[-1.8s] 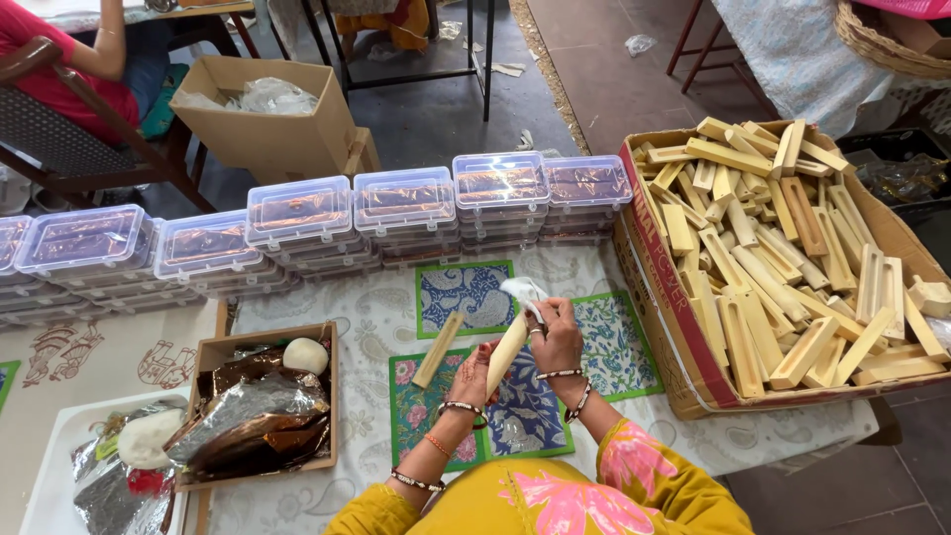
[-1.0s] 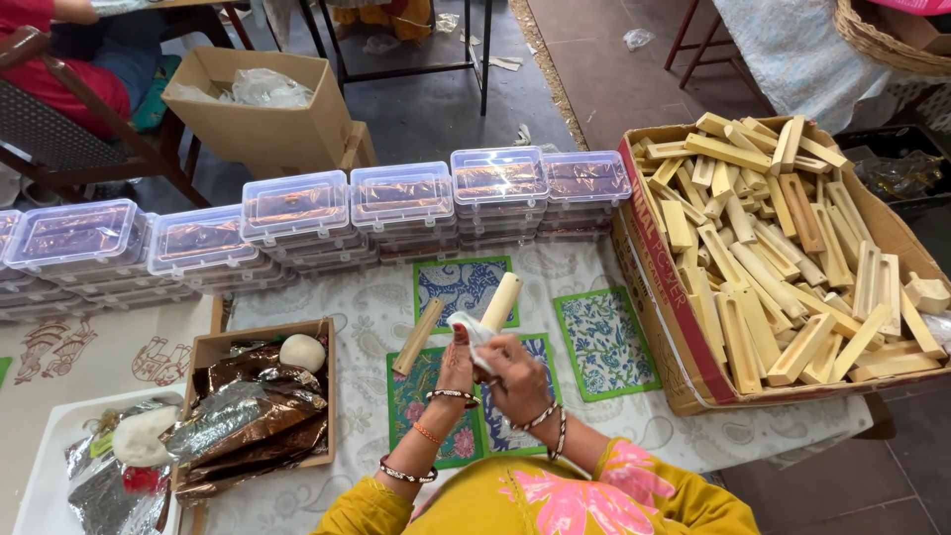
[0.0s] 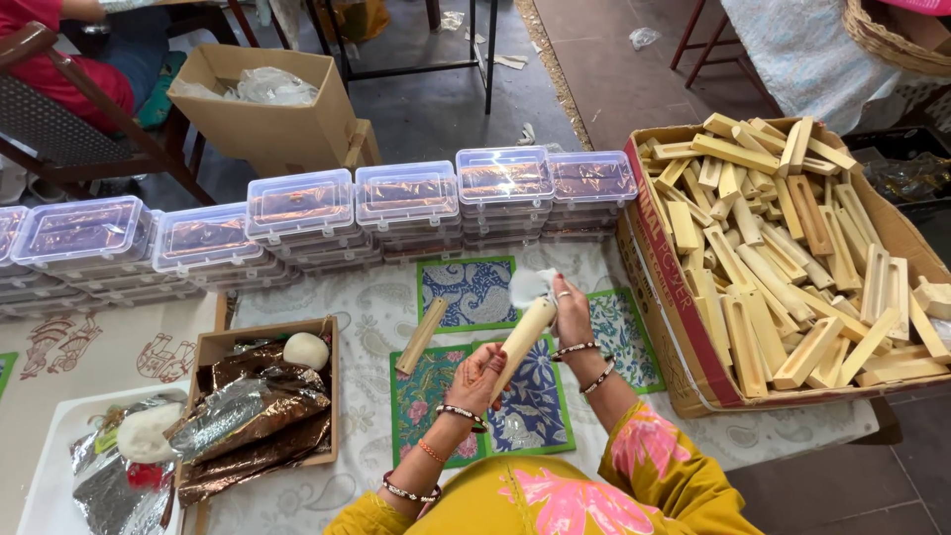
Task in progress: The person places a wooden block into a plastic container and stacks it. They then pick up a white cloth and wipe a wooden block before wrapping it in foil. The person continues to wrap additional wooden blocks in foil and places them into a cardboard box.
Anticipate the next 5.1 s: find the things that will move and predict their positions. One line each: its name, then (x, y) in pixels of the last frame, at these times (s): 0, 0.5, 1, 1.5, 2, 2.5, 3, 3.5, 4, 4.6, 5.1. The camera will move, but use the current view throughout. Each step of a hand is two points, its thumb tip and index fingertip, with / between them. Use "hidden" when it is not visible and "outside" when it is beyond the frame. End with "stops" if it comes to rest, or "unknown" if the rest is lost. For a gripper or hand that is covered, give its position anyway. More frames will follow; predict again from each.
grooved wooden block: (519, 342) (489, 331) (514, 386) (508, 330) (499, 342) (520, 361) (503, 345) (514, 391) (517, 343) (516, 336) (498, 338)
white cloth: (532, 287) (514, 346) (529, 350) (485, 357) (541, 283) (535, 300) (513, 347) (522, 349) (494, 346) (482, 344) (520, 329)
left hand: (507, 352)/(512, 349) (497, 357)/(462, 322) (519, 408)/(508, 388) (470, 342)/(488, 356) (487, 350)/(500, 362) (503, 361)/(516, 372) (503, 362)/(486, 345) (514, 413)/(503, 391) (488, 352)/(503, 377) (474, 345)/(506, 353) (486, 347)/(501, 349)
right hand: (551, 277)/(534, 285) (505, 350)/(502, 335) (520, 344)/(527, 347) (480, 378)/(476, 343) (544, 295)/(537, 293) (545, 298)/(539, 298) (509, 348)/(500, 337) (527, 342)/(528, 336) (492, 360)/(487, 337) (492, 355)/(496, 332) (532, 315)/(516, 309)

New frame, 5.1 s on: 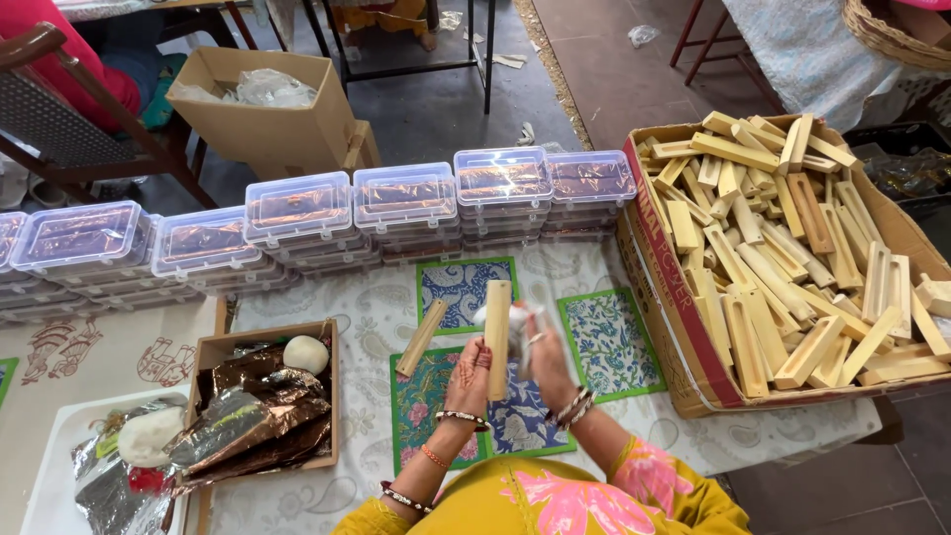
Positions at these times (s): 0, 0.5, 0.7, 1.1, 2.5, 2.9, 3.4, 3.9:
grooved wooden block: (496, 339) (499, 375) (512, 389) (519, 344) (486, 367) (503, 373) (451, 360) (449, 370)
grooved wooden block: (422, 339) (422, 339) (422, 339) (422, 339) (422, 339) (422, 339) (428, 326) (459, 334)
white cloth: (519, 330) (524, 349) (531, 318) (484, 343) (495, 331) (537, 299) (560, 330) (523, 338)
left hand: (484, 348)/(500, 350) (501, 374)/(487, 339) (524, 404)/(504, 393) (480, 353)/(498, 378) (471, 345)/(502, 361) (507, 367)/(514, 376) (440, 361)/(429, 338) (457, 353)/(447, 350)
right hand: (531, 316)/(514, 309) (513, 351)/(520, 347) (535, 323)/(535, 319) (484, 350)/(491, 334) (504, 346)/(508, 330) (546, 298)/(547, 308) (565, 331)/(572, 340) (529, 347)/(532, 346)

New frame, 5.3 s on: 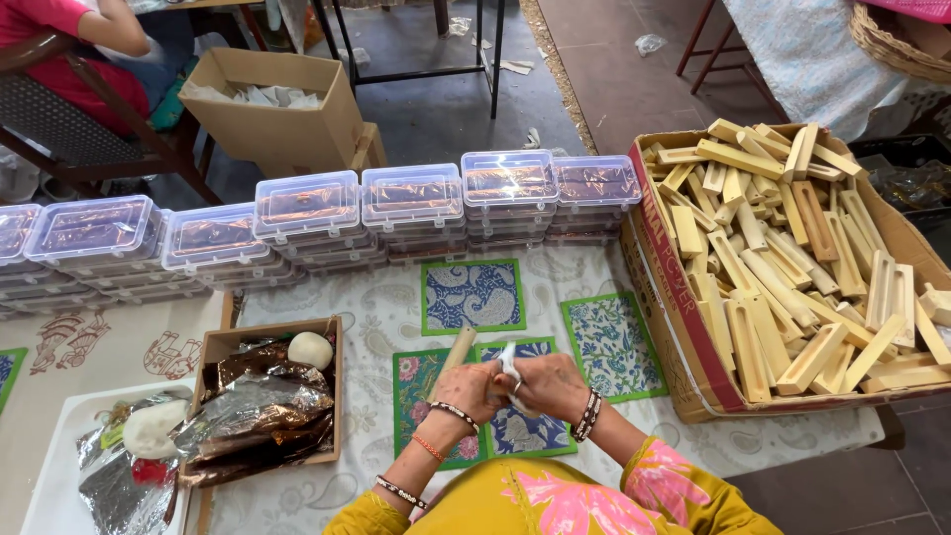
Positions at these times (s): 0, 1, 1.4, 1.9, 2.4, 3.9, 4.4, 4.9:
grooved wooden block: (499, 382) (515, 365) (497, 311) (502, 363) (506, 375) (430, 349) stops
white cloth: (510, 372) (526, 299) (515, 323) (507, 323) (514, 307) (731, 359) (741, 371) (741, 371)
bunch of crinkled foil sheets: (253, 416) (253, 416) (253, 416) (253, 416) (253, 416) (253, 416) (232, 416) (221, 410)
left hand: (504, 394)/(495, 378) (510, 363)/(517, 369) (492, 332)/(489, 333) (508, 381)/(488, 363) (509, 358)/(510, 364) (381, 377)/(350, 356) (298, 415)/(266, 386) (261, 413)/(253, 387)
right hand: (499, 373)/(511, 368) (530, 298)/(536, 291) (516, 325)/(493, 337) (502, 338)/(514, 336) (509, 323)/(510, 312) (712, 344)/(732, 353) (652, 340)/(664, 330) (635, 354)/(647, 347)

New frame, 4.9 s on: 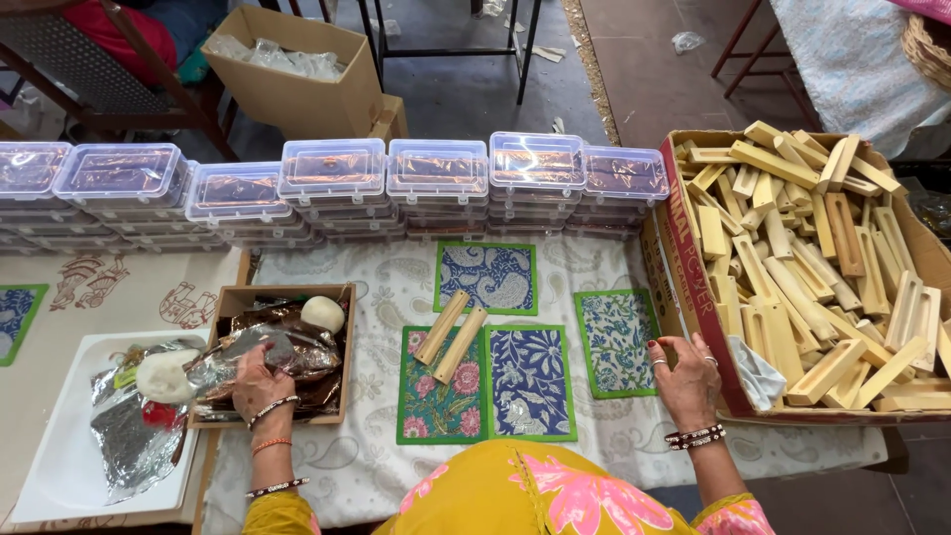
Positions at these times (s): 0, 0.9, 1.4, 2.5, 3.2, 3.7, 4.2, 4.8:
copper and silver foil sheet: hidden hidden hidden hidden (323, 387) (328, 373) (333, 368) (480, 338)
bunch of crinkled foil sheets: (242, 361) (253, 374) (255, 360) (252, 371) (258, 372) (271, 356) (273, 350) (262, 352)
left hand: (276, 370)/(271, 344) (289, 393)/(270, 335) (297, 360)/(297, 351) (342, 358)/(335, 357) (345, 403)/(331, 376) (345, 404)/(322, 349) (343, 397)/(306, 349) (353, 357)/(344, 340)
right hand: (651, 347)/(663, 342) (615, 371)/(624, 366) (592, 390)/(599, 386) (395, 387)/(398, 354) (356, 382)/(356, 379) (368, 387)/(361, 386) (408, 374)/(398, 366) (554, 357)/(548, 362)

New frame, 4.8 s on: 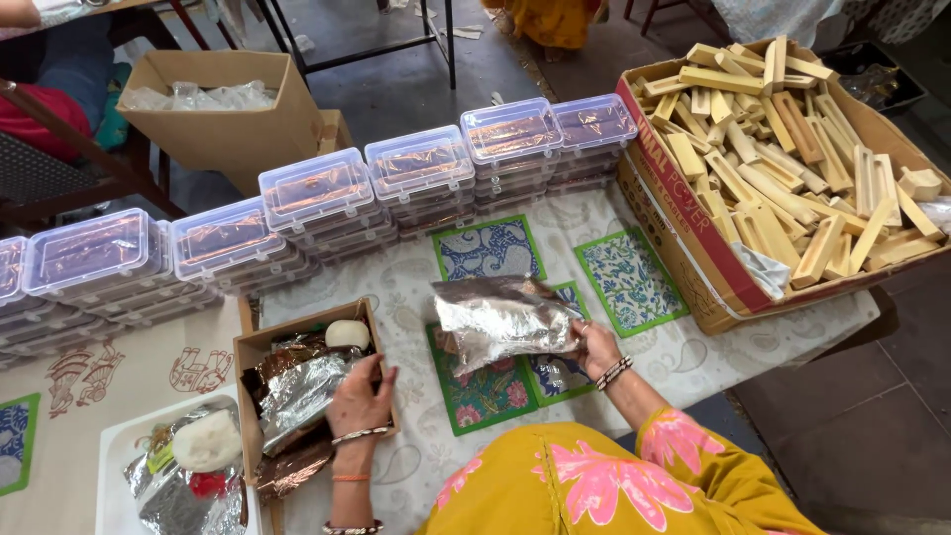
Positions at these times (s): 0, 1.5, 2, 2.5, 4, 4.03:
grooved wooden block: (485, 325) (485, 325) (481, 336) (483, 341) (527, 348) (529, 346)
grooved wooden block: (462, 315) (462, 315) (458, 320) (470, 338) (507, 338) (507, 338)
copper and silver foil sheet: (502, 320) (434, 334) (408, 359) (411, 361) (446, 333) (443, 333)
left hand: (396, 370)/(380, 357) (445, 359)/(429, 319) (431, 373)/(419, 362) (434, 377)/(424, 365) (474, 353)/(478, 350) (472, 353)/(475, 350)
right hand: (578, 316)/(573, 322) (490, 339)/(486, 340) (484, 341)/(449, 314) (479, 335)/(465, 325) (508, 329)/(512, 338) (511, 327)/(516, 334)

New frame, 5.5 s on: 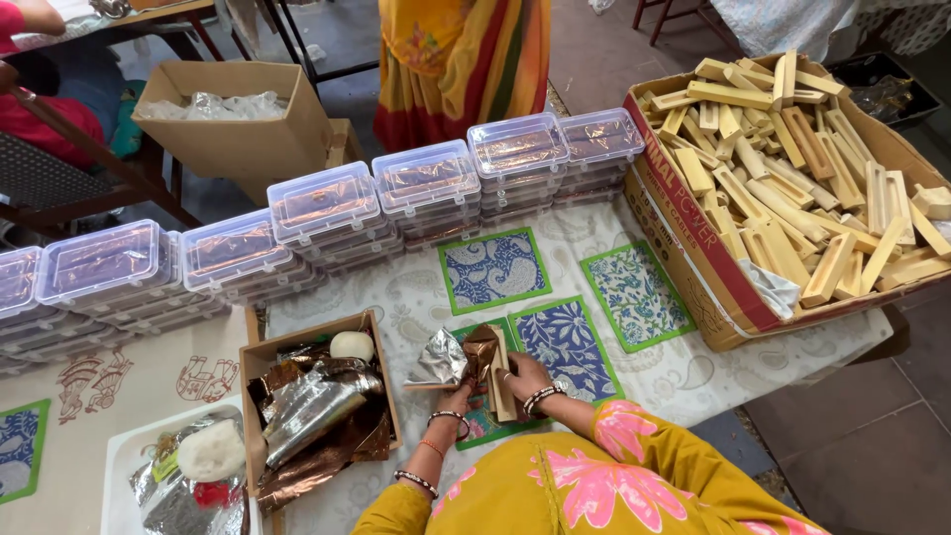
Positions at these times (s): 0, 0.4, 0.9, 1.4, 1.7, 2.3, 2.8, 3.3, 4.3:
grooved wooden block: (504, 379) (510, 373) (534, 320) (537, 332) (537, 332) (537, 332) (540, 329) (536, 323) (548, 319)
grooved wooden block: (495, 386) (498, 382) (498, 367) (491, 361) (494, 353) (494, 357) (531, 329) (527, 319) (537, 322)
right hand: (501, 376)/(504, 357) (507, 373)/(508, 355) (540, 338)/(543, 311) (494, 382)/(495, 341) (501, 377)/(506, 346) (509, 379)/(509, 348) (535, 354)/(549, 323) (540, 347)/(549, 328) (555, 325)/(559, 317)

